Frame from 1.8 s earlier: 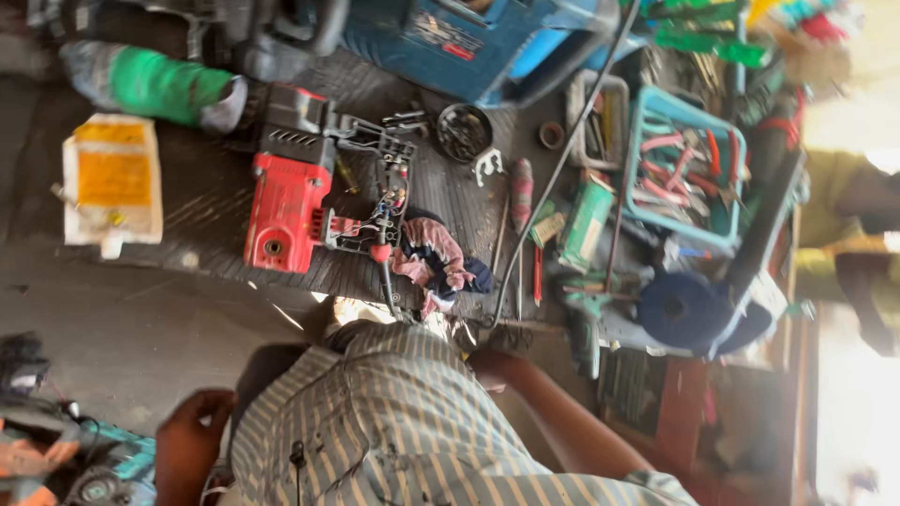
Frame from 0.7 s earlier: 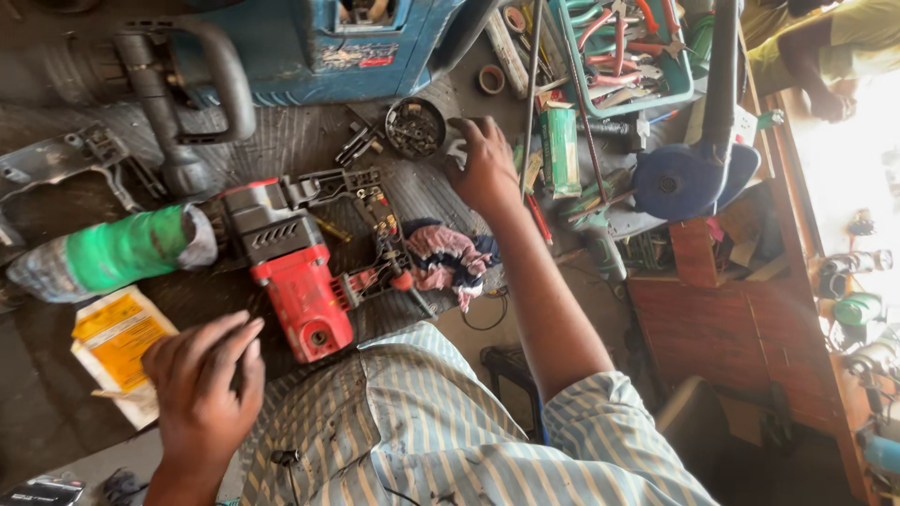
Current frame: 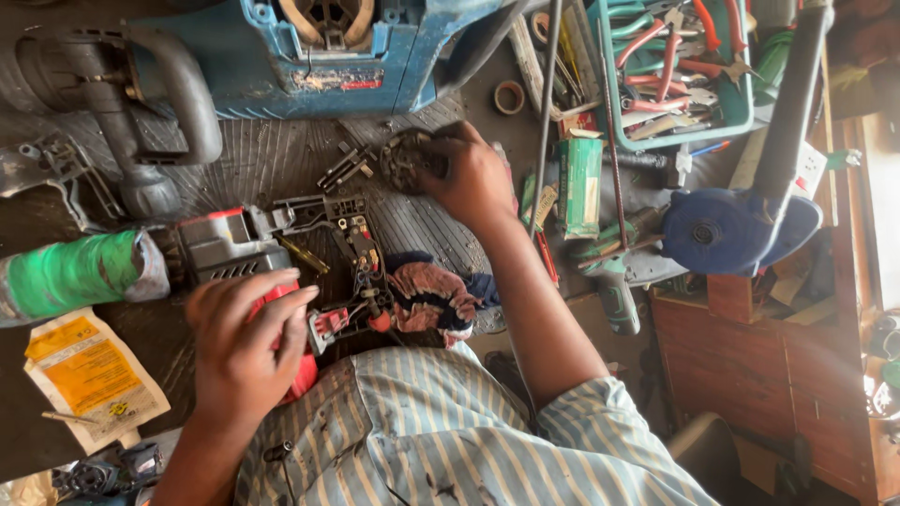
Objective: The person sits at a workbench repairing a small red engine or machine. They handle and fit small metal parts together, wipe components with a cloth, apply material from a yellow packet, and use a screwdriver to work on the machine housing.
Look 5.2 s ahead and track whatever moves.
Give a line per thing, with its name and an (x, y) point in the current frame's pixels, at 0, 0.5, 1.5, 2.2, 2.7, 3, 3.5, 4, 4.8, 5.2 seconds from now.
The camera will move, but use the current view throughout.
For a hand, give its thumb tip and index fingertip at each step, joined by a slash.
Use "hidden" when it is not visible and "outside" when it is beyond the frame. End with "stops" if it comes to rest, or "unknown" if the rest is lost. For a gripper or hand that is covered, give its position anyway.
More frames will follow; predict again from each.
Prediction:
small carbon brush with spring: hidden hidden hidden hidden hidden hidden hidden (239, 345) (268, 398) hidden
left hand: (300, 309)/(308, 289) (282, 293)/(286, 275) (280, 301)/(286, 282) (257, 319)/(265, 303) (258, 321)/(263, 306) (281, 312)/(285, 298) (339, 329)/(341, 307) (243, 357)/(234, 342) (266, 410)/(260, 375) (272, 408)/(272, 345)
right hand: (419, 175)/(425, 147) (457, 145)/(459, 137) (425, 173)/(416, 150) (440, 168)/(426, 158) (439, 167)/(431, 155) (420, 200)/(420, 191) (387, 282)/(379, 264) (400, 149)/(412, 141) (408, 155)/(417, 150) (405, 170)/(407, 159)

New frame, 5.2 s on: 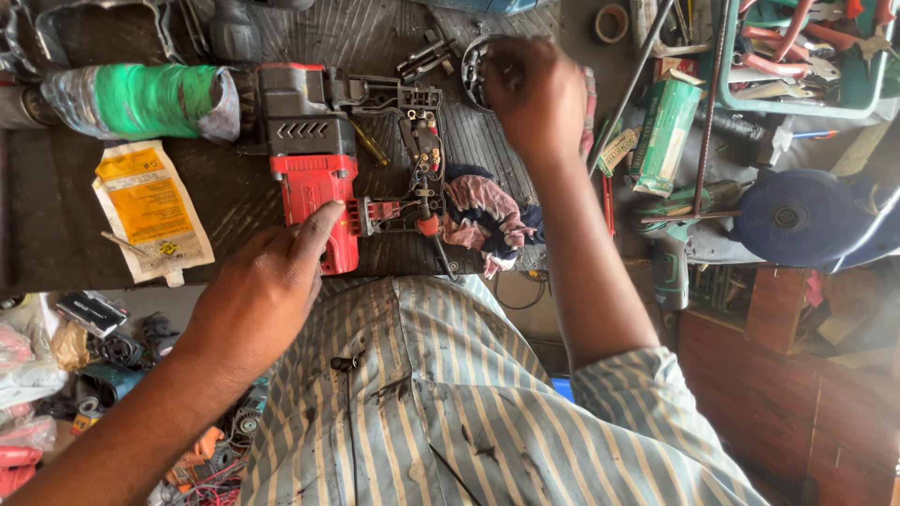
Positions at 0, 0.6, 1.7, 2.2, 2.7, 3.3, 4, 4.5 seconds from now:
small carbon brush with spring: hidden hidden hidden hidden hidden (320, 279) (312, 252) (316, 256)
small black brush cap: hidden hidden hidden (408, 253) (388, 258) (353, 282) (347, 267) (367, 254)
left hand: (314, 269)/(328, 201) (323, 270)/(349, 210) (306, 265)/(297, 256) (301, 275)/(313, 258) (281, 256)/(312, 252) (324, 296)/(323, 278) (300, 262)/(298, 249) (304, 273)/(306, 261)
right hand: (491, 67)/(496, 53) (439, 242)/(440, 226) (405, 270)/(413, 256) (409, 264)/(410, 249) (395, 267)/(393, 252) (366, 287)/(359, 274) (353, 272)/(354, 261) (370, 263)/(374, 249)

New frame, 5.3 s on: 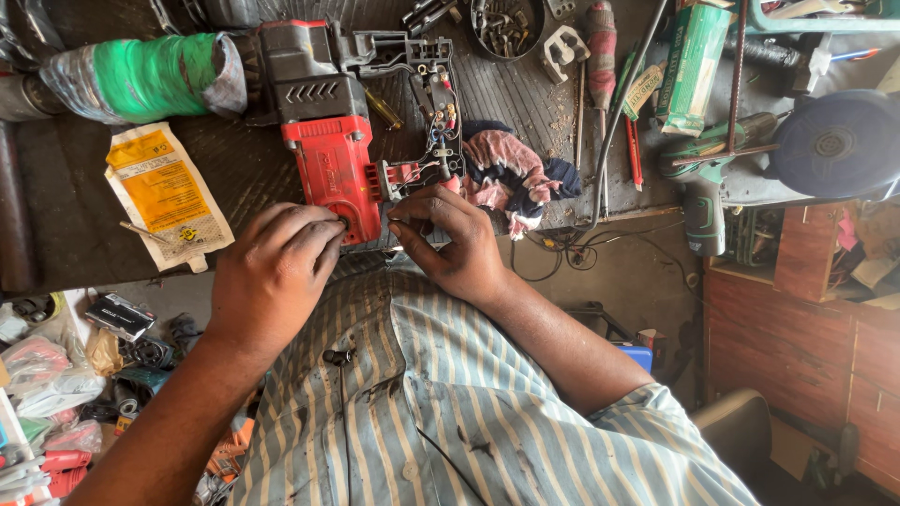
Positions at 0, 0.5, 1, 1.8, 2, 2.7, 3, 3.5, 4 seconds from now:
yellow tester screwdriver: (382, 108) (382, 108) (382, 108) hidden hidden (309, 101) (285, 227) (303, 229) (296, 230)
left hand: (335, 239)/(334, 227) (333, 243)/(334, 229) (309, 265)/(329, 233) (390, 106)/(390, 106) (401, 106)/(397, 109) (299, 109)/(274, 61) (287, 235)/(254, 216) (310, 238)/(268, 230) (302, 240)/(259, 235)
right hand: (394, 230)/(396, 214) (394, 231)/(396, 215) (350, 246)/(335, 220) (342, 239)/(347, 221) (342, 239)/(349, 222) (349, 240)/(350, 225) stops

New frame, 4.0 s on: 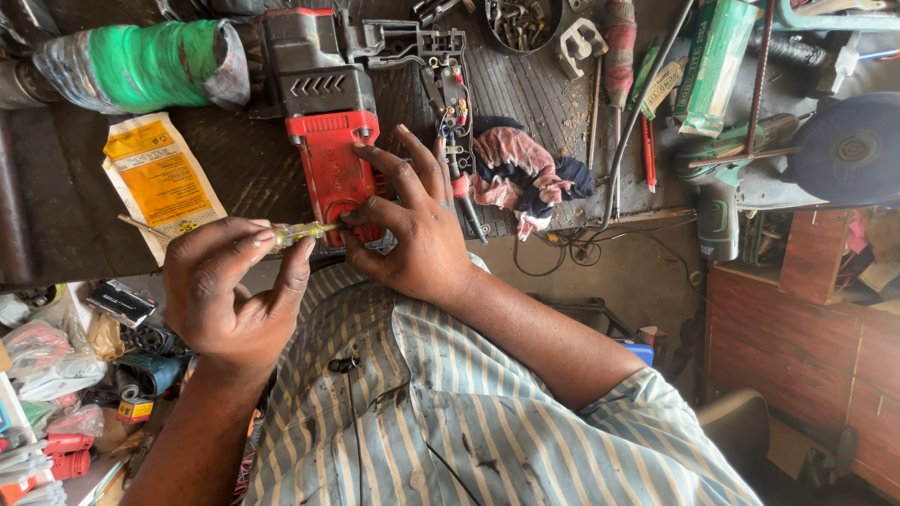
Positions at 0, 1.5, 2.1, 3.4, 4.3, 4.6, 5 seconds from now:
pink and navy cloth: (526, 171) (526, 171) (530, 163) (568, 193) (283, 340) (254, 362) (211, 367)
yellow tester screwdriver: (300, 232) (327, 232) hidden hidden hidden hidden (158, 368)
left hand: (306, 241)/(261, 237) (357, 249)/(332, 230) (332, 239)/(339, 232) (335, 245)/(343, 214) (267, 375)/(254, 340) (223, 412)/(228, 428) (113, 418)/(129, 399)
right hand: (351, 244)/(360, 230) (351, 244)/(360, 225) (486, 174)/(494, 151) (611, 194)/(598, 139) (324, 342)/(282, 317) (259, 366)/(239, 355) (233, 373)/(229, 316)

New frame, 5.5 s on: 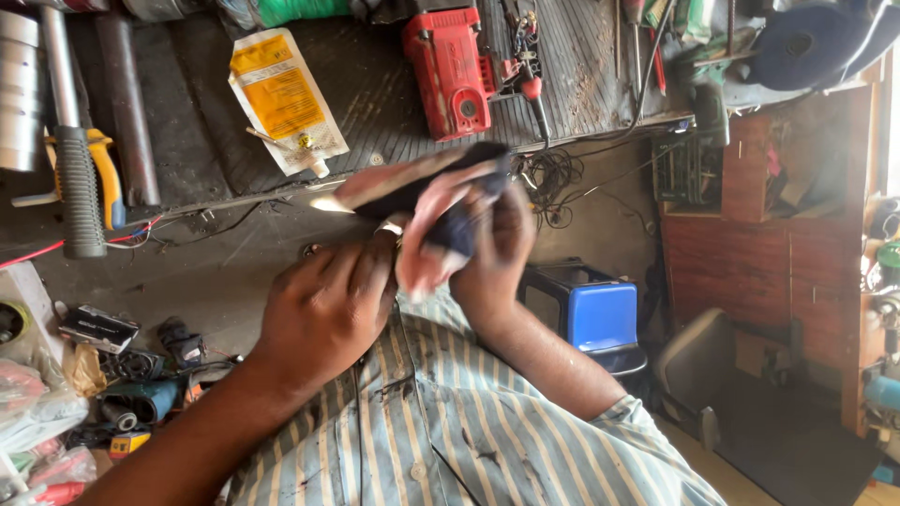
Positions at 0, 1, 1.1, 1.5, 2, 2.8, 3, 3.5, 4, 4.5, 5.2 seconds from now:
pink and navy cloth: (439, 208) (425, 251) (436, 265) (449, 240) (481, 234) (501, 175) (535, 178) (448, 216) (413, 191) (465, 214) (449, 216)
yellow tester screwdriver: hidden hidden hidden hidden hidden (403, 238) (389, 217) (409, 206) (426, 196) (441, 187) hidden
left hand: (379, 276)/(378, 246) (415, 294)/(428, 298) (408, 299)/(431, 314) (387, 259)/(382, 245) (440, 291)/(451, 247) (386, 271)/(364, 267) (384, 253)/(367, 257) (426, 247)/(414, 202) (397, 180)/(398, 163) (442, 226)/(442, 192) (413, 191)/(429, 191)
right hand: (483, 188)/(469, 179) (428, 263)/(401, 229) (434, 271)/(400, 229) (419, 247)/(426, 234) (472, 217)/(458, 190) (505, 157)/(492, 154) (555, 162)/(532, 151) (458, 225)/(448, 205) (406, 257)/(399, 223) (471, 212)/(447, 195) (424, 261)/(440, 212)

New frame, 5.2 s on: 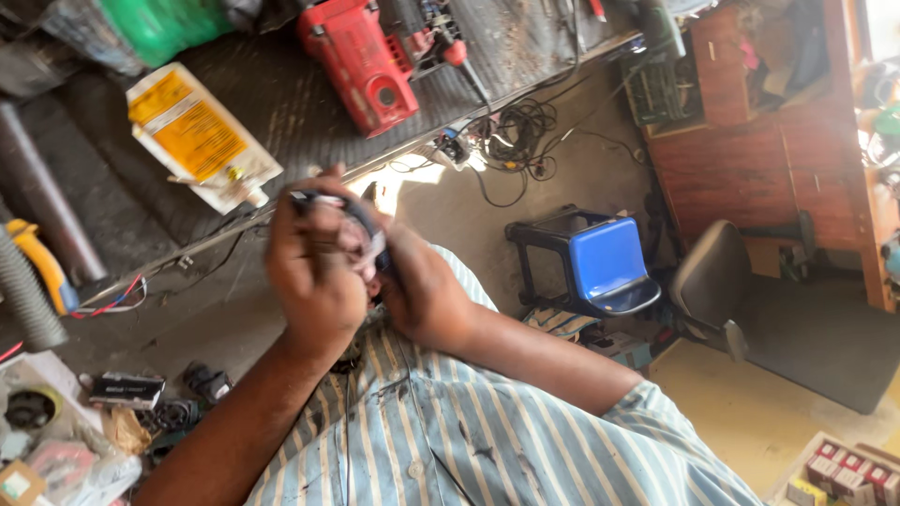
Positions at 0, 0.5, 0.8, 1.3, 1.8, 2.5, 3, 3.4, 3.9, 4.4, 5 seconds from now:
pink and navy cloth: (349, 236) (481, 182) (527, 93) outside (549, 15) (578, 44) (553, 45) (539, 74) outside outside outside
yellow tester screwdriver: hidden hidden hidden (592, 22) (576, 31) (555, 41) (530, 54) (542, 35) (328, 58) (330, 111) (317, 84)
left hand: (326, 210)/(347, 203) (461, 126)/(485, 100) (544, 19)/(536, 53) outside outside outside outside (571, 11)/outside (314, 50)/(330, 62) (346, 126)/(313, 112) (320, 117)/(303, 92)
right hand: (375, 270)/(375, 217) (493, 200)/(455, 148) (515, 148)/(516, 111) (629, 5)/(558, 13) (548, 79)/(534, 54) (582, 38)/(552, 39) (575, 73)/(564, 97) (555, 72)/(542, 89) outside outside outside

